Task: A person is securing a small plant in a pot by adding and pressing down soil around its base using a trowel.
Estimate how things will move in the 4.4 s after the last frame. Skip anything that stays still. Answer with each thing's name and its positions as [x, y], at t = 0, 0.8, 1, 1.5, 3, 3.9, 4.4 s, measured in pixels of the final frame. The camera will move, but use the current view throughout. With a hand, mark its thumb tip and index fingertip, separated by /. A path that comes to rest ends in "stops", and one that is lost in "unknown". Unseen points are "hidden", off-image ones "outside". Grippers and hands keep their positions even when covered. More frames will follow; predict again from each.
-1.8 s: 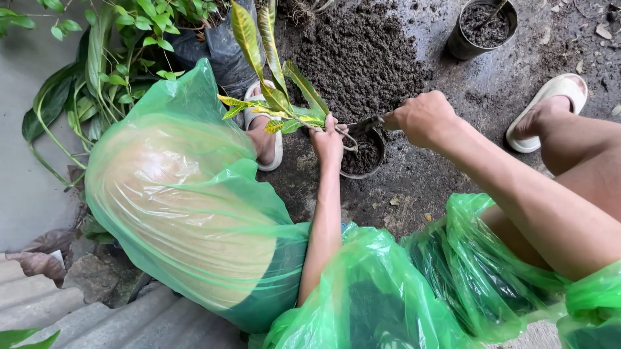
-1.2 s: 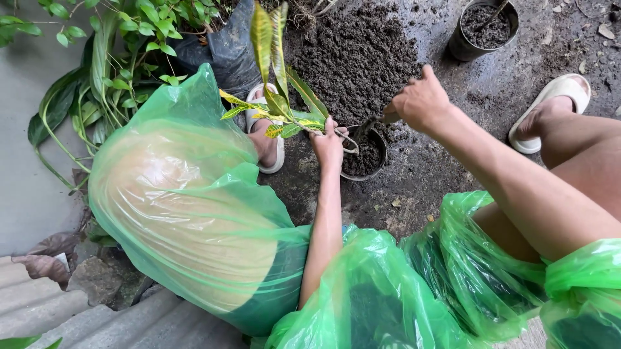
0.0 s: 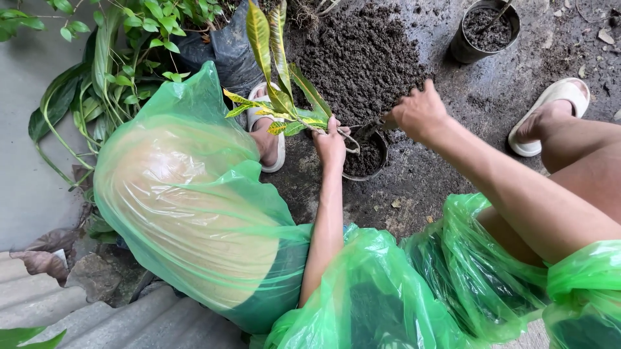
small hand trowel: [379, 125] [379, 128] [378, 123] [379, 125] [382, 116] [390, 126] [452, 153]
right hand: [409, 114]/[413, 123] [403, 119]/[407, 126] [405, 116]/[409, 123] [408, 116]/[412, 122] [413, 115]/[418, 122] [416, 126]/[420, 127] [466, 163]/[483, 175]

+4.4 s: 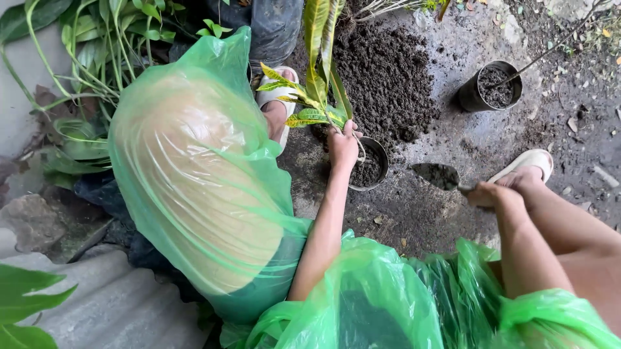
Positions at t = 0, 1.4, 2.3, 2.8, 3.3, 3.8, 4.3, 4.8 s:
small hand trowel: [453, 182] [425, 162] [418, 148] [411, 146] [404, 146] [400, 147] [394, 146] [398, 139]
right hand: [463, 195]/[476, 210] [434, 189]/[434, 189] [453, 160]/[444, 153] [432, 157]/[433, 156] [425, 156]/[430, 162] [422, 158]/[426, 168] [413, 151]/[418, 162] [424, 148]/[427, 157]

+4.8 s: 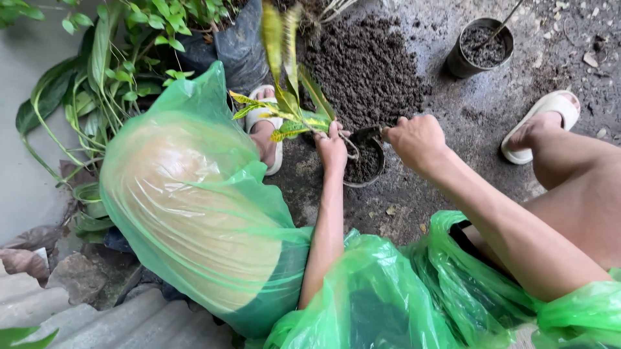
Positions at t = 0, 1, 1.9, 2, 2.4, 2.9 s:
small hand trowel: [376, 134] [378, 139] [381, 144] [377, 142] [381, 144] [382, 152]
right hand: [403, 136]/[409, 144] [405, 140]/[407, 151] [400, 150]/[406, 161] [398, 147]/[403, 158] [402, 149]/[406, 160] [407, 151]/[405, 158]

